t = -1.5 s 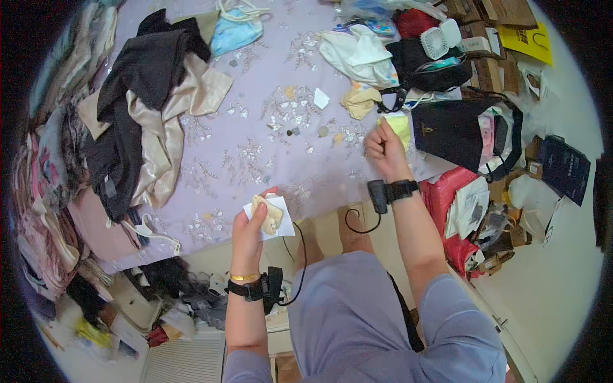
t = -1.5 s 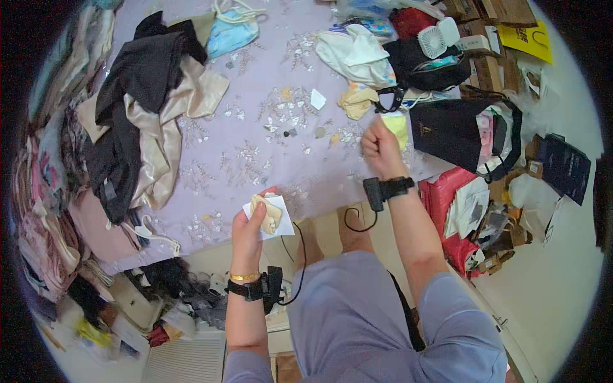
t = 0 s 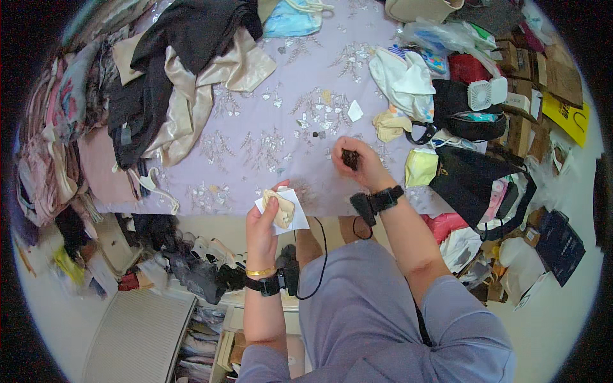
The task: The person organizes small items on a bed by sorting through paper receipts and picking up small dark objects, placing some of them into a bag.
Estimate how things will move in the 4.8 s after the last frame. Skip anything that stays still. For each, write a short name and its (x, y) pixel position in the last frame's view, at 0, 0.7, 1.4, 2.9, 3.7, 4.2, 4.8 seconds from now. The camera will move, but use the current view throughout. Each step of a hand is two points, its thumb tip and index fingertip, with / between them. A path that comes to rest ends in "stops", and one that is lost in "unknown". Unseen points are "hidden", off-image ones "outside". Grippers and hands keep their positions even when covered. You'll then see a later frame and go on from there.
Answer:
white paper with crumpled beige scrap: (283, 210) (265, 216) (273, 213) (276, 231) (395, 348) (443, 364) (467, 346)
handful of small dark beads: (351, 159) hidden hidden hidden hidden (407, 349) hidden
left hand: (272, 196)/(283, 186) (260, 203)/(269, 192) (264, 198)/(274, 187) (257, 208)/(268, 195) (365, 284)/(371, 269) (438, 325)/(434, 319) (467, 325)/(462, 324)
right hand: (345, 140)/(347, 158) (322, 134)/(329, 135) (352, 143)/(356, 138) (458, 81)/(453, 69) (408, 313)/(409, 301) (409, 343)/(412, 337) (414, 351)/(414, 347)

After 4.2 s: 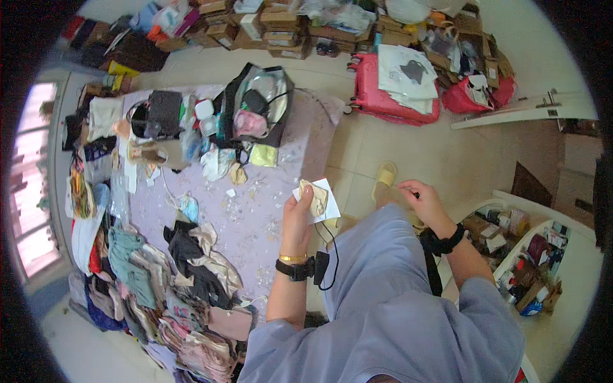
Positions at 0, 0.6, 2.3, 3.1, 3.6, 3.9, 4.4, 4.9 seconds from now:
white paper with crumpled beige scrap: (317, 200) (449, 103) (481, 87) stops
handful of small dark beads: (417, 195) hidden hidden (487, 87) (490, 89) stops
left hand: (308, 188)/(318, 184) (439, 93)/(441, 99) (463, 102)/(461, 107) (428, 103)/(427, 108) (437, 104)/(436, 110) stops
right hand: (405, 191)/(401, 186) (482, 168)/(479, 166) (494, 148)/(492, 153) (490, 84)/(486, 79) (495, 87)/(487, 79) stops

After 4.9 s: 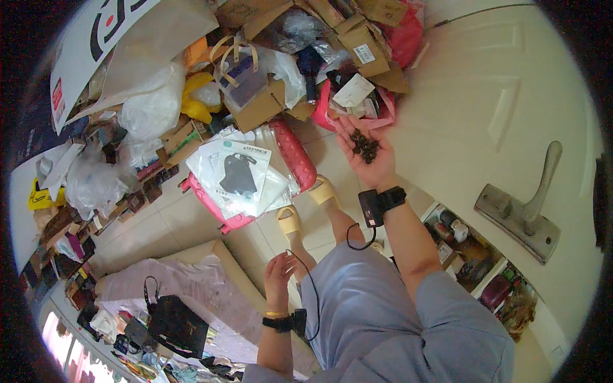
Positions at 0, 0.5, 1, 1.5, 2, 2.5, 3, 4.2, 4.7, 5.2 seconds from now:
handful of small dark beads: (364, 146) (361, 147) (353, 156) (353, 170) (392, 253) (418, 313) (449, 315) (437, 334) (435, 335) (441, 336)
left hand: (280, 259)/(286, 254) (281, 259)/(287, 254) (281, 258)/(289, 253) (273, 260)/(280, 255) (244, 265)/(249, 254) (339, 282)/(339, 272) (456, 282)/(450, 274) unknown
right hand: (376, 129)/(350, 114) (373, 128)/(344, 116) (359, 141)/(335, 128) (364, 156)/(346, 147) (397, 239)/(391, 249) (427, 302)/(420, 309) (457, 307)/(450, 314) (443, 328)/(437, 333) (444, 326)/(437, 333) (450, 327)/(442, 333)

